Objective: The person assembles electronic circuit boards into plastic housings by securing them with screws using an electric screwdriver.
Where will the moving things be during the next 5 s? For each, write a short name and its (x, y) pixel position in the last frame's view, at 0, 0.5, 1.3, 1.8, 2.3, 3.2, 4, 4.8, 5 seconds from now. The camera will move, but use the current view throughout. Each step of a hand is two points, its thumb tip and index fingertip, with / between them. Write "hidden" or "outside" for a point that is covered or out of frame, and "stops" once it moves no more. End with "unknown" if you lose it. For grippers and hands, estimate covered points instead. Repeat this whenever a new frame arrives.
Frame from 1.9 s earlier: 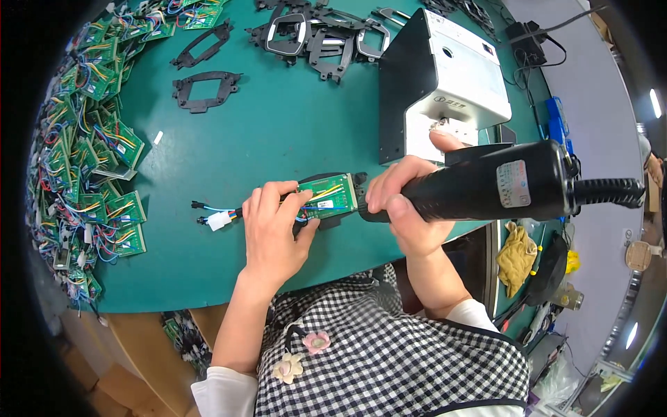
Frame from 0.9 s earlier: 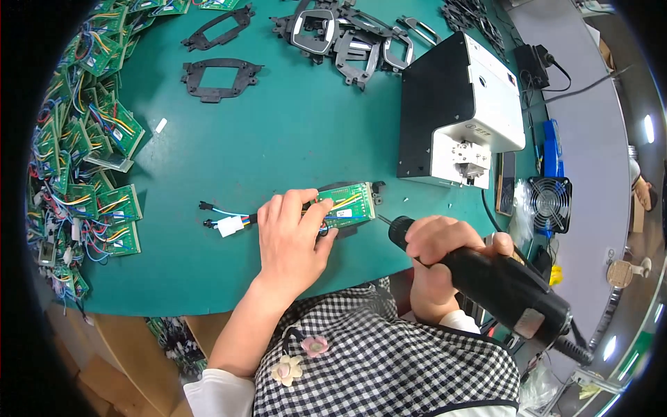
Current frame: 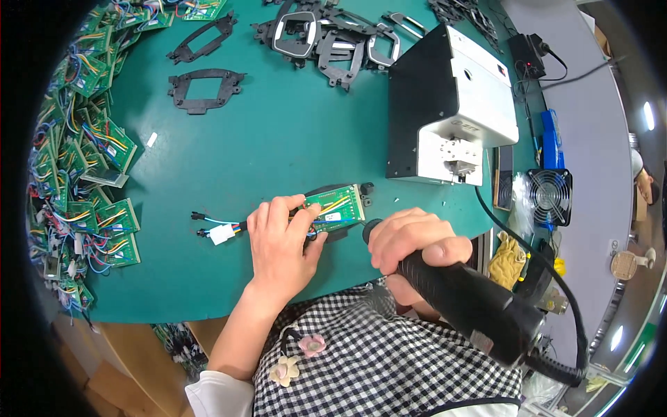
black electric screwdriver: (459, 295) (567, 249) (413, 152) (530, 218) (537, 228) (433, 233) (450, 199) (461, 237) (469, 227)
green circuit board with wires: (332, 210) (340, 215) (317, 220) (335, 212) (331, 207) (321, 208) (274, 140) stops
black plastic housing frame: (340, 212) (349, 221) (329, 233) (342, 217) (338, 213) hidden (281, 149) stops
green circuit board with wires: (117, 218) (117, 218) (117, 218) (117, 218) (117, 218) (117, 218) (117, 218) (117, 218) (207, 236)
green circuit board with wires: (120, 250) (120, 250) (120, 250) (120, 250) (120, 250) (120, 250) (120, 250) (131, 237) (214, 261)
green circuit board with wires: hidden hidden hidden hidden hidden hidden hidden (107, 194) (153, 209)
left hand: (316, 238)/(316, 209) (313, 238)/(308, 206) (315, 235)/(310, 220) (312, 238)/(307, 217) (301, 215)/(308, 203) (306, 210)/(313, 210) (195, 101)/(195, 95) (132, 248)/(132, 239) (217, 273)/(213, 265)
right hand: (384, 289)/(433, 256) (522, 227)/(571, 190) (309, 184)/(357, 97) (432, 187)/(469, 112) (493, 219)/(536, 162) (347, 272)/(362, 181) (416, 212)/(437, 161) (431, 244)/(463, 181) (442, 235)/(468, 175)

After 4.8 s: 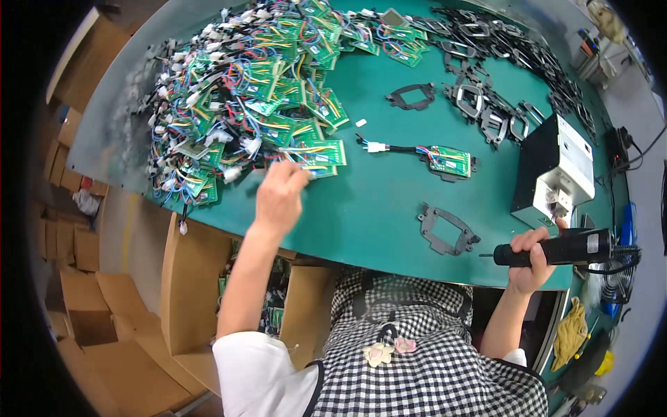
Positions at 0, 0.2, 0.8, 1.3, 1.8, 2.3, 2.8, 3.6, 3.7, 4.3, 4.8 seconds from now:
black electric screwdriver: (554, 249) (560, 246) (621, 244) (609, 224) (586, 237) (564, 207) (617, 212) (554, 231) (592, 237) (566, 194) (507, 161)
black plastic housing frame: (447, 230) (447, 230) (447, 230) (471, 232) (480, 227) (479, 228) (484, 229) (479, 228) (485, 228) (479, 230) (475, 238)
green circuit board with wires: (324, 153) (391, 195) (397, 164) (472, 225) (482, 221) (483, 220) (485, 223) (483, 220) (486, 222) (479, 221) (472, 229)
green circuit board with wires: (317, 170) (378, 220) (385, 213) stops
green circuit board with wires: (306, 133) (348, 163) (360, 162) (371, 162) stops
left hand: (300, 183)/(307, 176) (364, 238)/(369, 227) (371, 186)/(371, 149) (446, 244)/(460, 213) (455, 241)/(472, 211) (458, 244)/(472, 214) (462, 244)/(473, 209) (454, 238)/(466, 209) (456, 240)/(468, 210) (452, 238)/(459, 221) (457, 238)/(461, 224)
right hand: (537, 246)/(559, 213) (543, 244)/(562, 212) (603, 220)/(629, 208) (593, 216)/(607, 188) (559, 225)/(589, 198) (509, 209)/(527, 172) (594, 197)/(615, 183) (506, 237)/(525, 195) (550, 223)/(577, 193) (524, 188)/(557, 154) (467, 192)/(473, 154)

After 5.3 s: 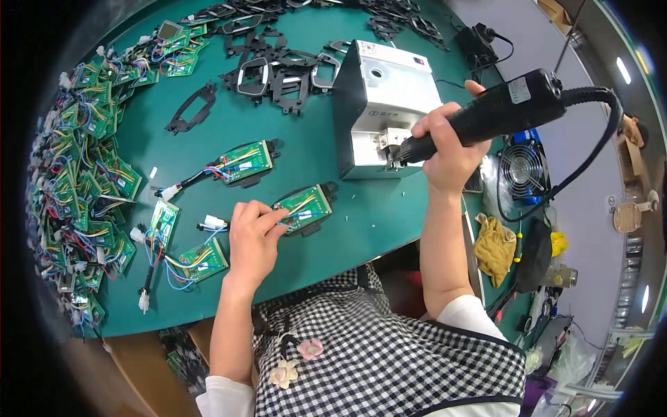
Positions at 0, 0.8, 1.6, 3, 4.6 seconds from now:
black electric screwdriver: (485, 117) (346, 188) (403, 178) (499, 156) (510, 147)
black plastic housing frame: (308, 212) (291, 206) (248, 150) stops
green circuit board with wires: (303, 207) (288, 204) (240, 150) stops
green circuit board with wires: (202, 262) (202, 262) (202, 262) (109, 258) (308, 226)
black plastic housing frame: (252, 77) (252, 77) (252, 77) (252, 77) (314, 227)
left hand: (280, 229)/(283, 211) (286, 223)/(291, 217) (223, 136)/(220, 123) (112, 281)/(100, 233) (302, 251)/(294, 211)
right hand: (436, 118)/(467, 84) (274, 229)/(271, 165) (350, 201)/(368, 147) (447, 146)/(484, 107) (469, 138)/(506, 102)

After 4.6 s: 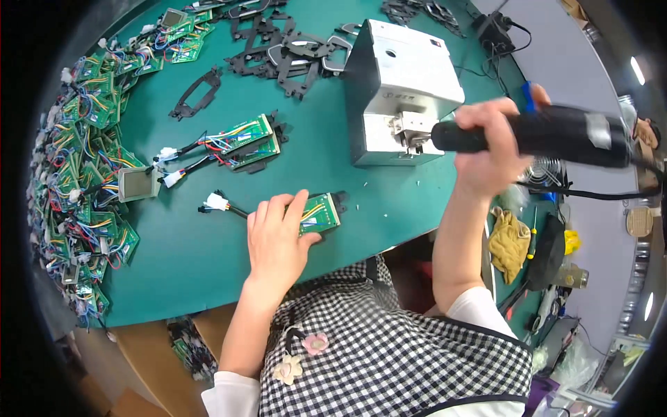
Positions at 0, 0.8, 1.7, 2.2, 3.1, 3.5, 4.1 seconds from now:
black electric screwdriver: (532, 136) (426, 164) (512, 177) (428, 199) (488, 154) (330, 130) (535, 133)
green circuit board with wires: (315, 214) (313, 216) (312, 209) (314, 210) (311, 205) (306, 214) (308, 201)
left hand: (309, 240)/(301, 197) (302, 241)/(297, 210) (301, 232)/(295, 203) (305, 236)/(299, 204) (294, 230)/(287, 217) (298, 232)/(293, 221) (287, 224)/(284, 209)
right hand: (489, 124)/(527, 88) (360, 194)/(382, 123) (430, 183)/(483, 98) (354, 214)/(398, 138) (427, 146)/(469, 88) (268, 178)/(290, 101) (482, 110)/(520, 81)

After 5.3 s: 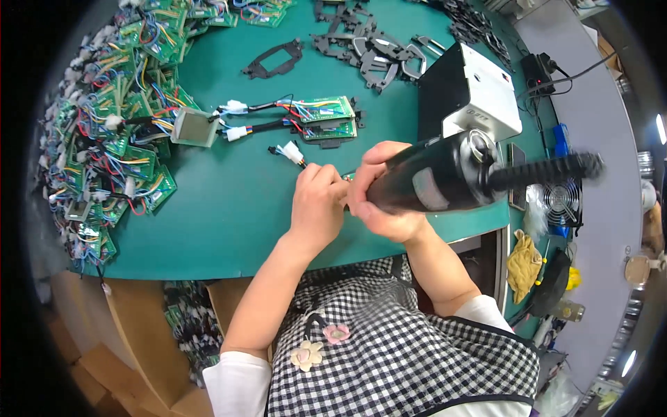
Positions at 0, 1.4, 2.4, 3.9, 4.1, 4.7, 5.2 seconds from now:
black electric screwdriver: (432, 175) (472, 164) (476, 193) (516, 177) (491, 156) (516, 171) (528, 190)
green circuit board with wires: (349, 182) (329, 100) stops
green circuit board with wires: (194, 127) hidden (212, 147) (353, 193) (354, 192) (358, 193) (369, 189)
black plastic housing frame: (274, 60) (274, 60) (274, 60) (356, 198) (357, 198) (359, 200) (369, 195)
left hand: (344, 196)/(346, 198) (257, 68)/(253, 55) (198, 164)/(192, 153) (336, 217)/(339, 179) (337, 217)/(343, 181) (337, 216)/(344, 176) (347, 212)/(348, 175)
right hand: (355, 210)/(368, 149) (449, 166)/(462, 132) (453, 187)/(476, 153) (488, 166)/(526, 130) (435, 154)/(484, 112) (450, 161)/(511, 122) (490, 182)/(527, 141)

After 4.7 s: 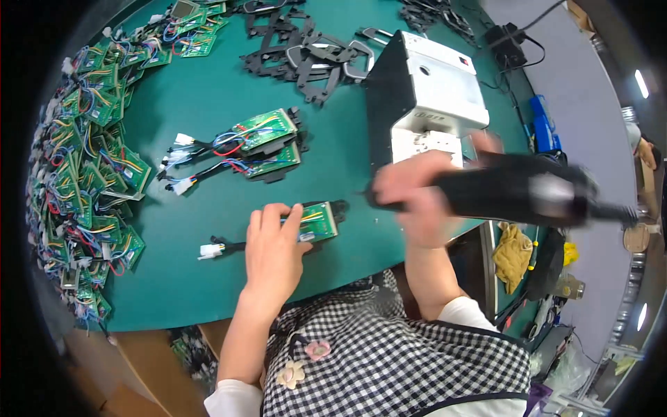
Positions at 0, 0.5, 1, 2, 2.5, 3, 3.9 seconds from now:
black electric screwdriver: (485, 191) (503, 207) (418, 193) (372, 146) (469, 181) (507, 203) (434, 218)
green circuit board with wires: (313, 223) (325, 210) (322, 217) (327, 220) (337, 215) (333, 201) (330, 206)
black plastic housing frame: (322, 222) (333, 215) (326, 223) (335, 233) (341, 222) (339, 207) (332, 212)
left hand: (299, 245)/(297, 205) (309, 239)/(301, 203) (309, 244)/(304, 211) (312, 242)/(304, 232) (319, 245)/(310, 225) (304, 218)/(307, 202) (304, 224)/(313, 216)
right hand: (400, 188)/(475, 124) (452, 207)/(500, 142) (345, 224)/(346, 176) (291, 188)/(328, 104) (376, 193)/(429, 121) (458, 201)/(506, 138) (356, 246)/(393, 162)

